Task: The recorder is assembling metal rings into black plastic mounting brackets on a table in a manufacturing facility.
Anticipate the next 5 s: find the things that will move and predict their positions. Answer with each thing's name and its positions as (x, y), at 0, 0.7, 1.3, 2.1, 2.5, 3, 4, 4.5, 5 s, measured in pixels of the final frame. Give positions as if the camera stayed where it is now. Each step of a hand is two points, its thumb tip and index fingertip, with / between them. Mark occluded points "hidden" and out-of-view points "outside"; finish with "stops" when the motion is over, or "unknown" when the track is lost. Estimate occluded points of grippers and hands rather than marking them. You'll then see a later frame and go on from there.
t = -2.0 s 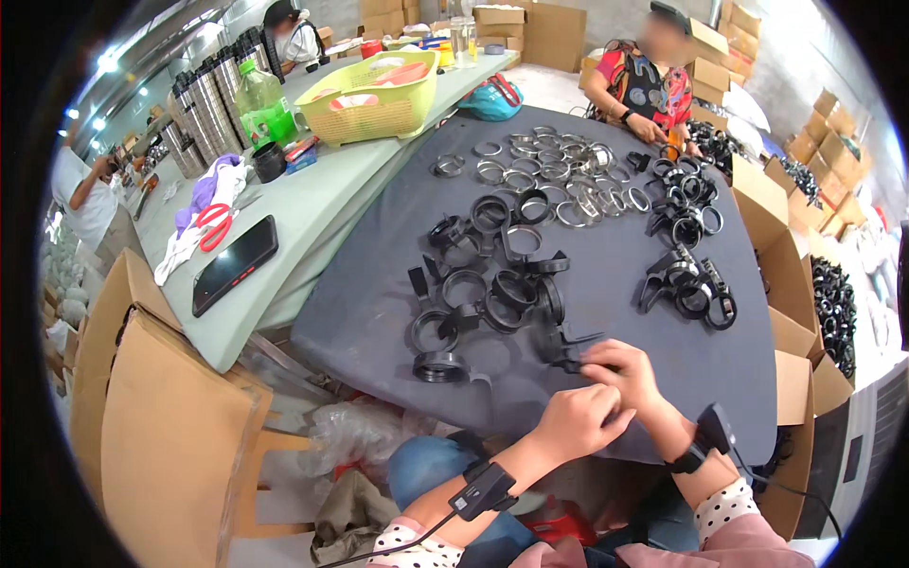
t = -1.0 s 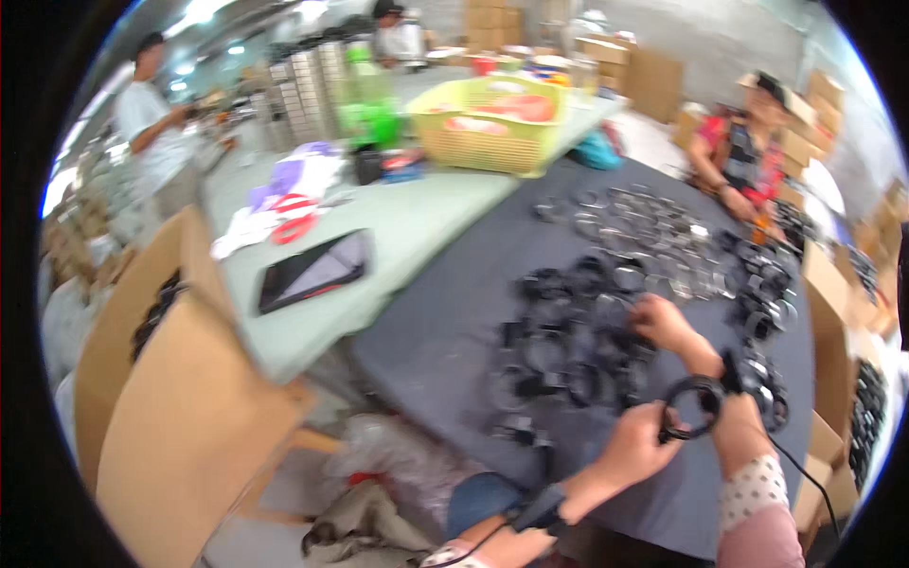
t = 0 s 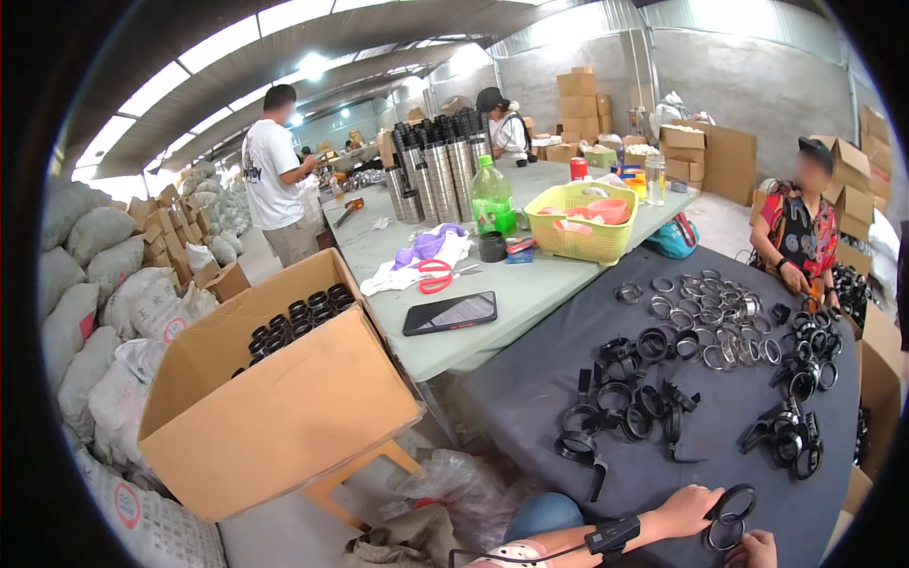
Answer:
black plastic bracket: (734, 504) (729, 502) (729, 507) (714, 490) (709, 493) (712, 494) (701, 506) stops
silver metal ring: (726, 532) (724, 527) (724, 529) (749, 495) (744, 496) (730, 490) (712, 499) (710, 507) (710, 507)
left hand: (713, 518)/(719, 491) (708, 514)/(713, 492) (706, 514)/(714, 493) (695, 507)/(694, 493) (691, 509)/(690, 494) (696, 513)/(690, 500) (700, 517)/(690, 509) stops
right hand: (744, 536)/(737, 539) (711, 538)/(733, 516) (713, 537)/(737, 516) (731, 513)/(765, 473) (737, 509)/(760, 481) (723, 499)/(748, 470) (703, 511)/(727, 476) (702, 522)/(709, 492) (711, 513)/(718, 492)

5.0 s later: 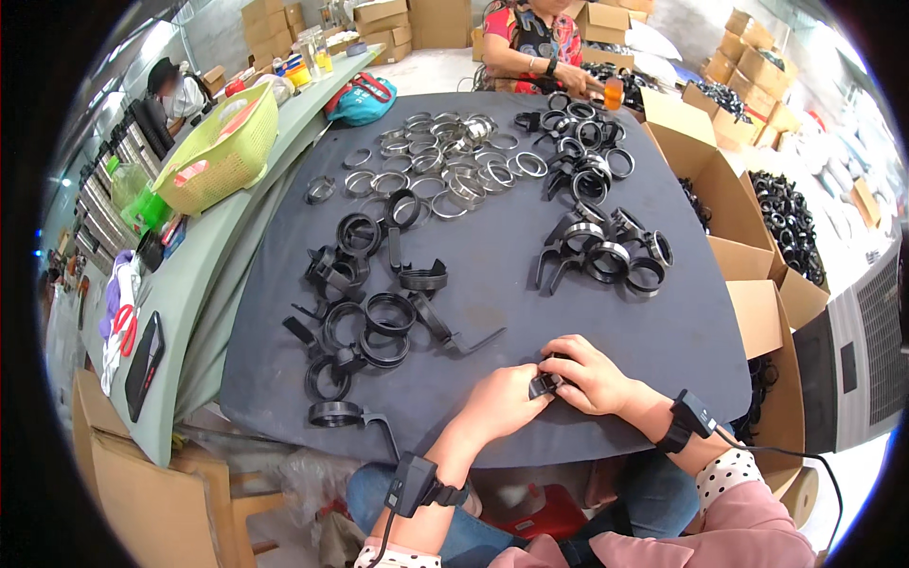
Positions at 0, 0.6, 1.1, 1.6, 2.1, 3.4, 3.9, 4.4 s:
black plastic bracket: (544, 381) (544, 378) (543, 382) (549, 377) (574, 242) hidden (580, 285) (580, 285)
silver metal ring: (552, 376) (554, 372) (550, 376) (557, 374) (581, 238) hidden (587, 286) (587, 286)
black plastic bracket: (430, 318) (430, 318) (430, 318) (430, 318) (431, 310) (476, 335) (516, 327) (556, 359)
silver metal ring: hidden hidden hidden hidden hidden (519, 250) (581, 369) (579, 379)
silver metal ring: hidden hidden hidden hidden hidden (521, 256) (581, 380) (571, 400)
left hand: (552, 395)/(538, 384) (549, 397)/(531, 392) (552, 398)/(532, 395) (551, 392)/(532, 373) (486, 327)/(454, 314) (489, 342)/(462, 312) (509, 360)/(513, 329) (564, 368)/(568, 382)
right hand: (558, 383)/(549, 357) (562, 384)/(550, 348) (561, 383)/(546, 346) (562, 385)/(547, 338) (574, 248)/(563, 216) (517, 278)/(512, 249) (593, 340)/(581, 352) (583, 372)/(572, 342)

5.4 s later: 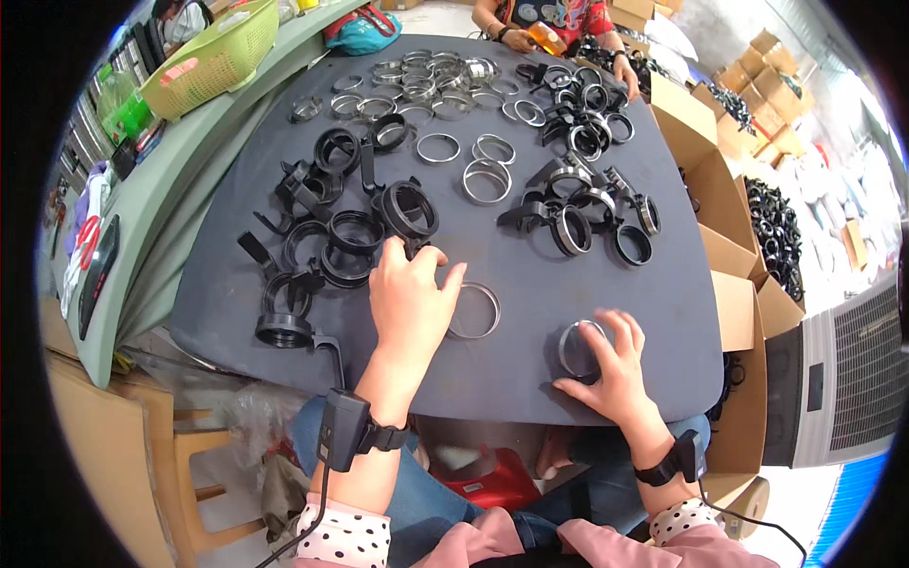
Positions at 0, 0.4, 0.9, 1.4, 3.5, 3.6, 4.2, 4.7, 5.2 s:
black plastic bracket: (409, 210) (544, 308) (549, 333) (556, 339) (582, 219) stops
silver metal ring: (582, 348) (594, 321) (568, 327) (577, 320) (588, 221) stops
silver metal ring: (487, 177) (487, 177) (487, 177) (487, 177) (604, 296) (585, 295) (545, 292) stops
silver metal ring: (486, 185) (486, 185) (486, 185) (486, 185) (486, 185) (486, 185) (510, 150) (515, 297) (568, 355)
left hand: (463, 271)/(444, 268) (535, 349)/(542, 318) (538, 358)/(526, 318) (538, 366)/(532, 329) (543, 340)/(542, 307) (538, 336)/(535, 303) (476, 308)/(460, 262) (503, 298)/(498, 280) (416, 225)/(400, 195)
right hand: (564, 377)/(586, 331) (592, 341)/(593, 298) (558, 350)/(577, 289) (571, 340)/(575, 291) (596, 332)/(605, 322) (583, 332)/(592, 321) (500, 189)/(502, 182) (531, 344)/(532, 327) (575, 395)/(587, 370)

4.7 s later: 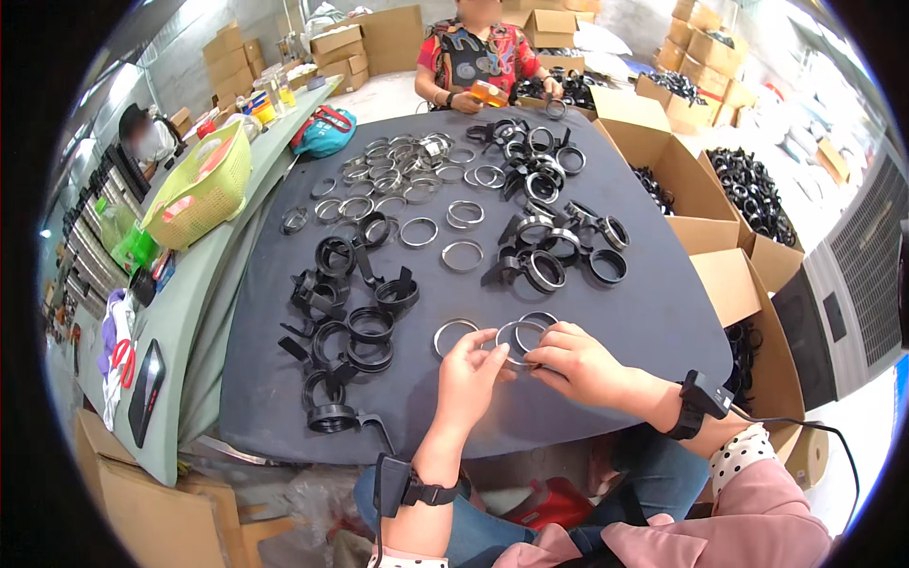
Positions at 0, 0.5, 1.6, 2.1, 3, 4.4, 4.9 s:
silver metal ring: (517, 344) (578, 379) (551, 386) (601, 360) (551, 371) (541, 389) (619, 308)
black plastic bracket: (396, 294) (399, 290) (519, 389) (543, 366) (541, 374) (535, 384) (606, 305)
left hand: (503, 348)/(497, 335) (417, 306)/(397, 285) (514, 346)/(517, 381) (524, 365)/(539, 364) (543, 401)/(528, 380) (544, 399)/(526, 394) (494, 362)/(464, 322)
right hand: (537, 379)/(533, 365) (592, 411)/(595, 386) (587, 387)/(557, 356) (647, 346)/(589, 341) (586, 387)/(568, 337) (543, 405)/(532, 352) (612, 321)/(610, 284)

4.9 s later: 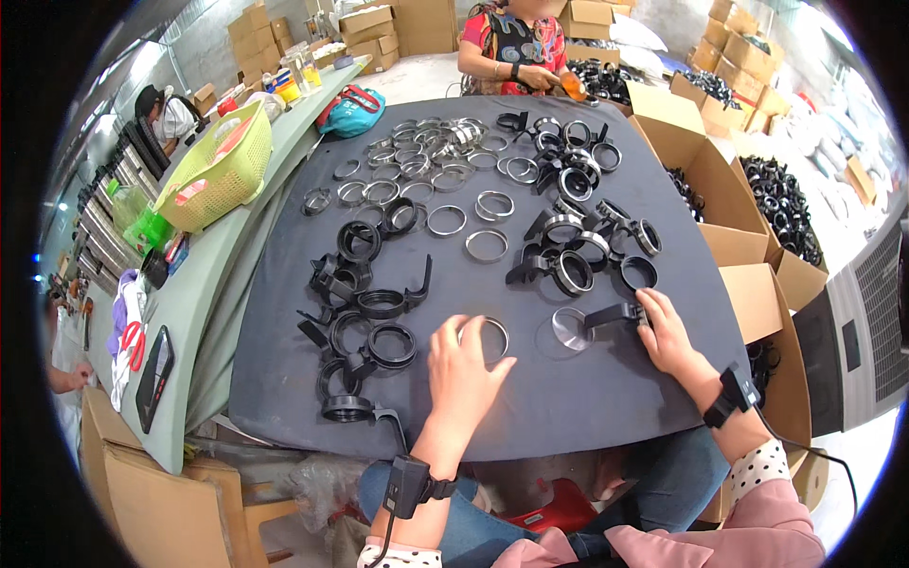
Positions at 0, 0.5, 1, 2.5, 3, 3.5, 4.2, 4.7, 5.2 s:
silver metal ring: (486, 244) (478, 246) (606, 342) (579, 388) (572, 390) (549, 374) (522, 372) stops
black plastic bracket: (381, 302) (381, 302) (381, 302) (512, 372) (514, 377) (513, 369) stops
left hand: (511, 366)/(482, 324) (505, 354)/(480, 312) (495, 346)/(475, 314) (472, 344)/(491, 341) (465, 351)/(481, 352) (468, 349)/(484, 350) (480, 361)/(492, 365) stops
right hand: (634, 331)/(635, 292) (497, 258)/(493, 249) (624, 315)/(612, 316) (572, 410)/(568, 391) (561, 409)/(561, 372) (539, 388)/(551, 339) (516, 396)/(527, 348) (519, 393)/(528, 345) (514, 392)/(525, 339)

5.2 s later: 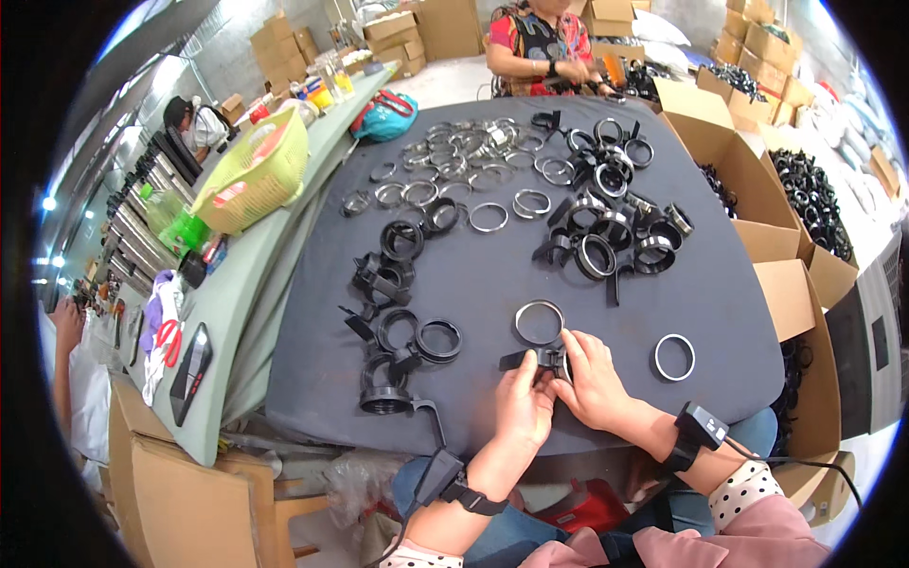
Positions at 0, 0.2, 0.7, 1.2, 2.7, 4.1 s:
silver metal ring: (538, 322) (538, 322) (538, 322) (577, 340) (571, 382) (540, 379)
silver metal ring: (564, 364) (597, 332) (635, 264) stops
black plastic bracket: (552, 361) (587, 329) (629, 263) stops
black plastic bracket: (385, 400) (385, 400) (384, 399) (504, 391) (534, 379) (525, 386)
left hand: (528, 352)/(539, 359) (551, 368)/(559, 364) (405, 396)/(366, 386) (506, 395)/(481, 382) (532, 406)/(513, 375) (538, 402)/(522, 391)
right hand: (555, 386)/(568, 331) (591, 355)/(600, 307) (567, 318)/(567, 280) (585, 372)/(596, 364) (580, 395)/(570, 361) (538, 406)/(533, 350)

